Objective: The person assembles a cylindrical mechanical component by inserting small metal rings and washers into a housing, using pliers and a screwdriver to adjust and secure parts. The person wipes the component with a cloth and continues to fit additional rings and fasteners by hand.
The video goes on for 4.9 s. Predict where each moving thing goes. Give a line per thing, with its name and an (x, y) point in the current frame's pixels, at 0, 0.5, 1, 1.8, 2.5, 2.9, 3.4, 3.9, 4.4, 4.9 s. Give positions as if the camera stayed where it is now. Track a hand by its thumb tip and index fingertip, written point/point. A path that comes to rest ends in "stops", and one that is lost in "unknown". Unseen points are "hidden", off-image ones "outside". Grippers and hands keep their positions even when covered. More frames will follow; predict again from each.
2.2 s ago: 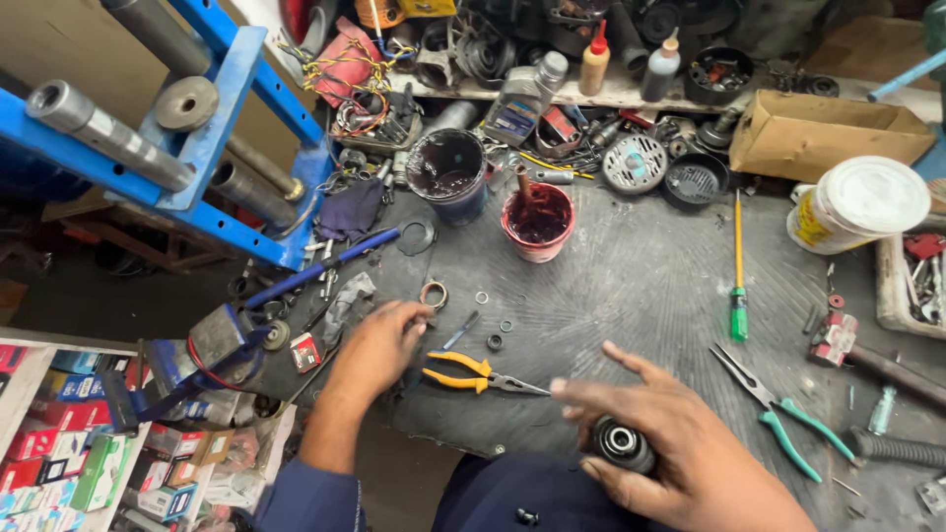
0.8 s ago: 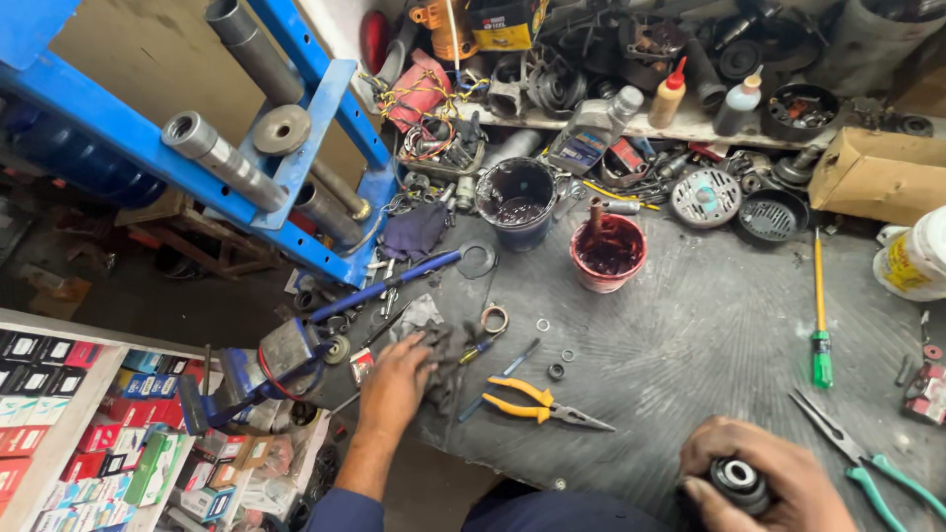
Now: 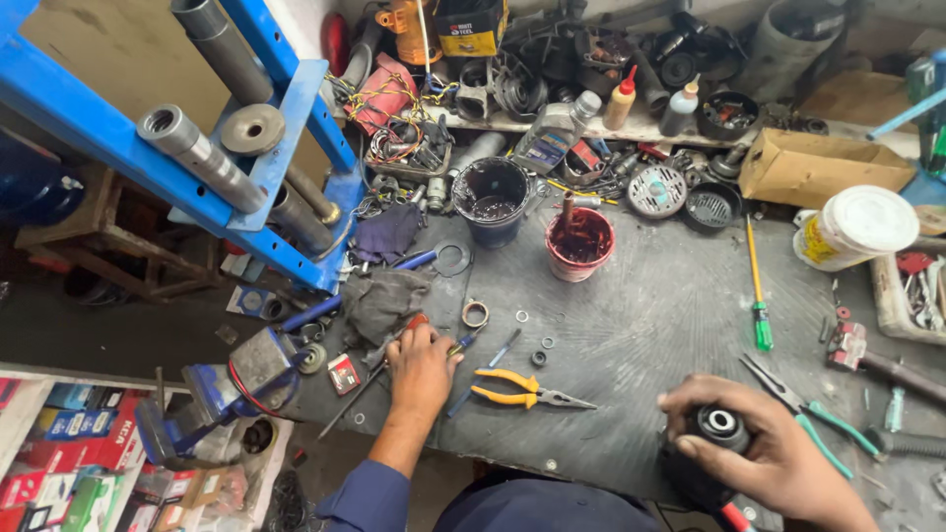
black rotary hammer drill: (715, 440) (763, 431) (760, 417) (758, 409) (769, 406) (770, 403) (764, 400) (800, 423) (767, 435) (741, 464)
small yellow and blue screwdriver: (464, 343) (529, 354) (560, 370) (616, 401) (634, 420) (643, 404) (498, 353) (538, 354) stops
left hand: (463, 359)/(453, 344) (554, 361)/(548, 341) (694, 419)/(692, 429) (644, 358)/(702, 394) (685, 376)/(707, 401) (632, 367)/(685, 373) (558, 313)/(537, 311) unknown
right hand: (686, 450)/(670, 411) (733, 454)/(720, 431) (753, 448)/(728, 410) (794, 396)/(734, 405) (798, 393)/(738, 406) (797, 385)/(734, 400) (797, 399)/(735, 405) (824, 426)/(760, 420) (752, 465)/(749, 415) (918, 388)/outside

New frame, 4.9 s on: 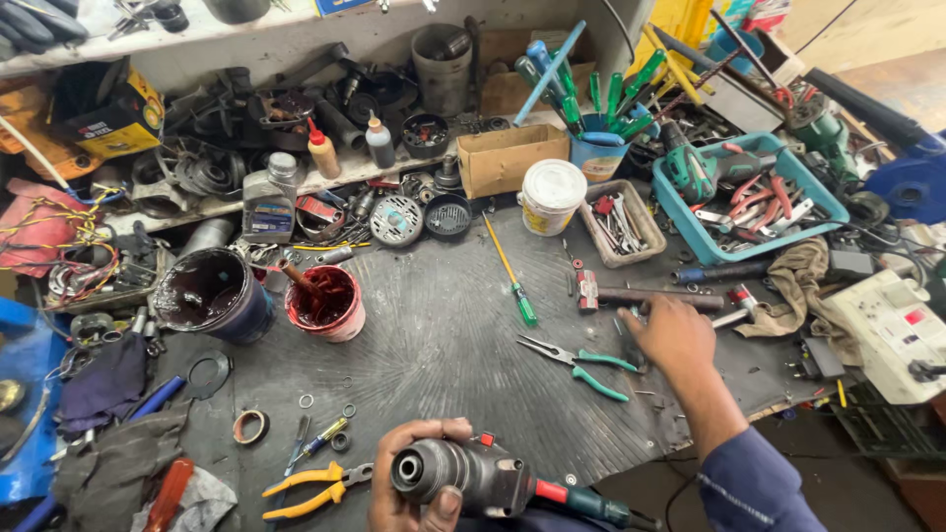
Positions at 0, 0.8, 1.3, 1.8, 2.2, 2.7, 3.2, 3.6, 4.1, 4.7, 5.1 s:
black rotary hammer drill: (461, 474) (476, 452) (438, 445) (434, 428) (442, 449) (443, 461) (434, 448) (443, 441) (447, 449) (434, 472) hidden
clear pale green tester screwdriver: (627, 334) (539, 328) (410, 435) (261, 508) (280, 517) (281, 495) (315, 483) (333, 524) (316, 515) (296, 503) (283, 495)
left hand: (454, 487)/(436, 423) (433, 442)/(370, 397) (406, 437)/(386, 401) (253, 514)/(294, 474) (172, 517)/(286, 504) (184, 483)/(272, 496) (223, 477)/(302, 487) (224, 507)/(323, 506) (349, 477)/(365, 504) outside/(334, 526) (190, 456)/(271, 494)
right hand: (611, 311)/(640, 308) (561, 356)/(573, 332) (420, 494)/(399, 382) (424, 479)/(403, 451) (426, 472)/(424, 456) (436, 482)/(432, 466) (437, 458)/(425, 461) (447, 446)/(430, 456) (454, 440)/(438, 456) (436, 484)/(445, 465) (243, 466)/(310, 489)

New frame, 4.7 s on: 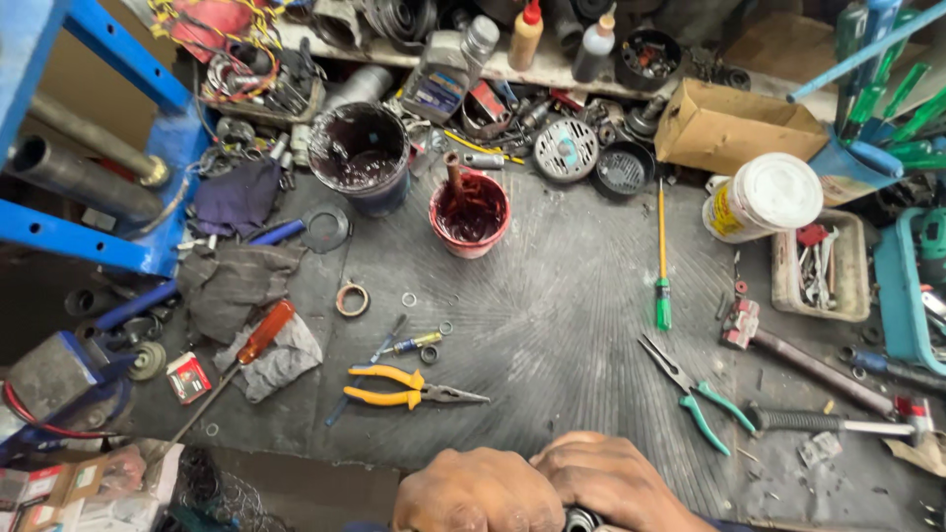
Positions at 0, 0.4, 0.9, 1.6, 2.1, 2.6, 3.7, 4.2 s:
black rotary hammer drill: (579, 522) hidden hidden outside outside (592, 525) (543, 522) outside
clear pale green tester screwdriver: (422, 476) (410, 467) (434, 483) hidden hidden hidden (453, 422) (453, 422)
left hand: (402, 519)/(460, 523) (366, 419)/(424, 482) (431, 418)/(462, 478) outside unknown
right hand: outside/(584, 508) (389, 417)/(444, 470) (443, 417)/(470, 447) outside/(544, 515) outside outside/(570, 510) (519, 525)/(521, 489) outside

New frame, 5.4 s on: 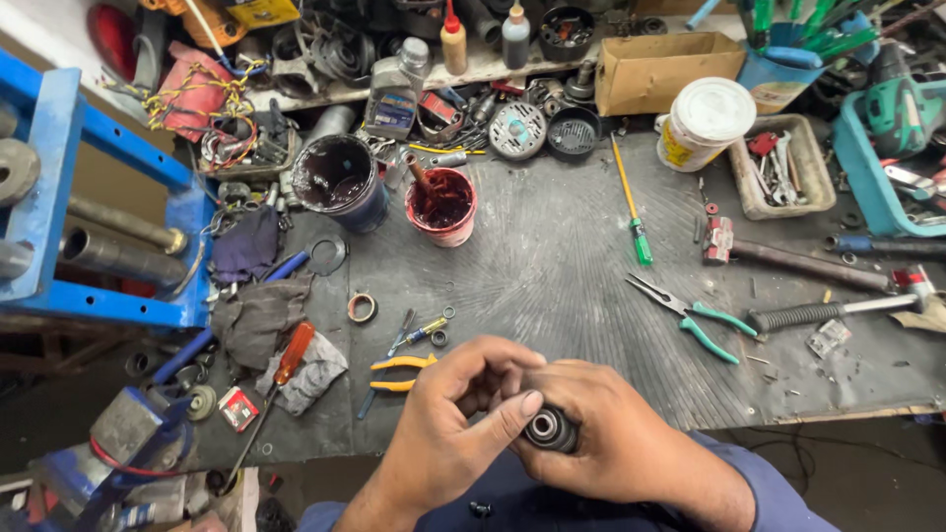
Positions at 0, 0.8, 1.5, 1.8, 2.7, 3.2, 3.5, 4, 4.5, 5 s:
black rotary hammer drill: (548, 429) (559, 395) (564, 404) (574, 404) (555, 393) (551, 402) (549, 407) (547, 414) (549, 410) (536, 406)
left hand: (534, 405)/(532, 374) (461, 286)/(450, 279) (548, 414)/(544, 387) (547, 411)/(550, 387) (543, 408)/(511, 325) (537, 406)/(506, 328) (536, 409)/(504, 348) (526, 413)/(496, 358) (523, 406)/(497, 319) (485, 406)/(482, 376)
right hand: (526, 449)/(522, 416) (535, 416)/(513, 389) (551, 434)/(534, 403) (565, 444)/(549, 404) (563, 393)/(542, 398) (555, 405)/(538, 400) (556, 409)/(539, 404) (553, 412)/(535, 406) (552, 403)/(537, 404) (540, 396)/(530, 411)

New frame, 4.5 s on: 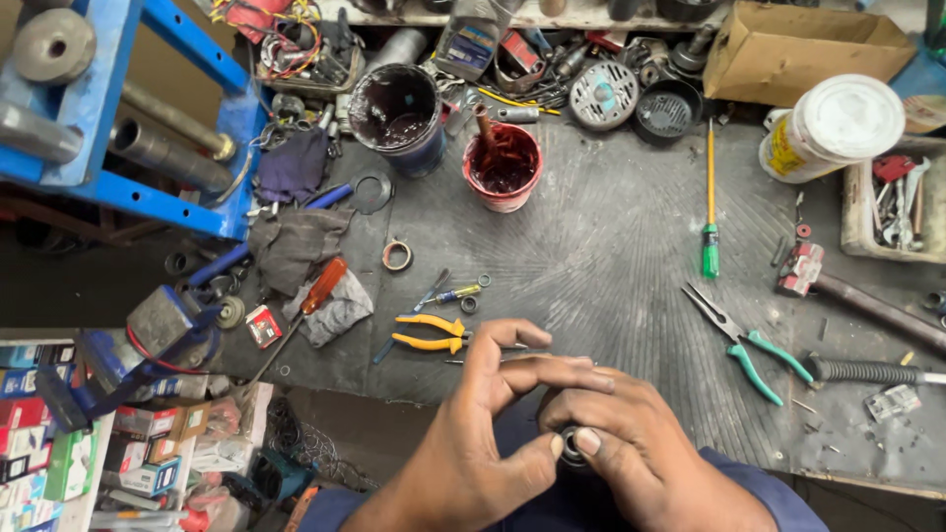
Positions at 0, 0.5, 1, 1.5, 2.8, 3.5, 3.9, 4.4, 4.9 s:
black rotary hammer drill: (573, 448) (562, 444) (570, 435) hidden hidden (604, 394) (602, 397) (598, 401) (594, 405)
clear pale green tester screwdriver: hidden (507, 368) (419, 389) (490, 362) (485, 357) (463, 293) (518, 334) (494, 383) (439, 368)
left hand: (548, 446)/(540, 341) (498, 394)/(502, 364) (400, 427)/(460, 409) (466, 388)/(530, 378) (413, 321)/(503, 392) (414, 251)/(485, 336) (453, 324)/(540, 378) (416, 379)/(518, 415) (375, 351)/(478, 405)
right hand: (580, 446)/(561, 433) (571, 442)/(552, 441) (576, 436)/(555, 424) (590, 425)/(560, 421) (601, 411)/(567, 392) (617, 389)/(593, 391) (609, 398)/(581, 390) (597, 405)/(592, 401) (602, 397)/(585, 399)

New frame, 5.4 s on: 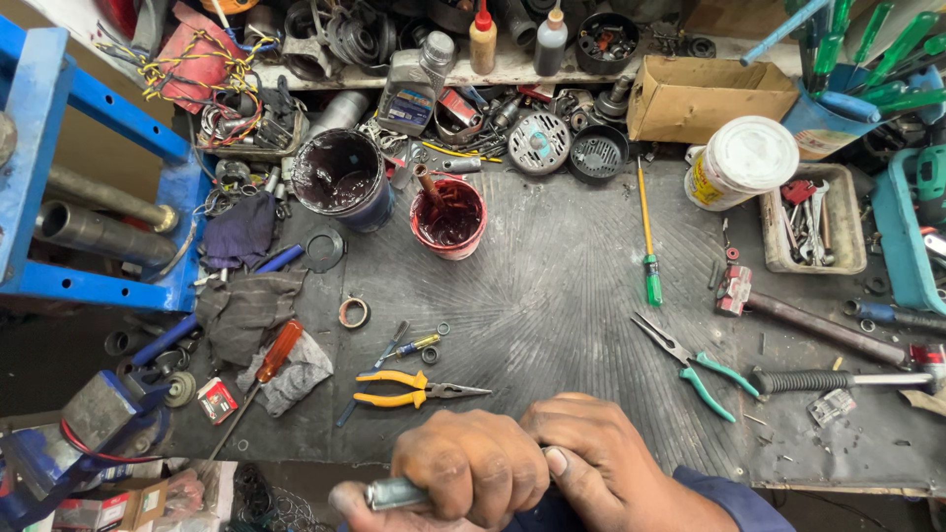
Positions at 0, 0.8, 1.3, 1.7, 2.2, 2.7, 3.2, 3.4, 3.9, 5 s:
black rotary hammer drill: (545, 471) (544, 473) (537, 487) (532, 501) (534, 494) (536, 488) (536, 482) (535, 482) (541, 481) outside
clear pale green tester screwdriver: (396, 494) (379, 517) (365, 523) (365, 495) (371, 481) (370, 513) (377, 512) (376, 506) (379, 439) (471, 417)
left hand: (319, 495)/(439, 512) (435, 530)/(432, 519) (306, 526)/(413, 528) (297, 497)/(402, 514) (305, 467)/(406, 515) (297, 514)/outside (302, 518)/(426, 530) (299, 513)/(422, 529) (327, 418)/(419, 470) (460, 408)/(454, 398)
right hand: (551, 462)/(537, 459) (549, 470)/(524, 460) (544, 484)/(522, 471) (540, 499)/(522, 483) (534, 503)/(535, 495) (541, 486)/(520, 474) (540, 480)/(522, 470) (539, 480)/(519, 466) (544, 492)/(522, 459) outside/(478, 521)

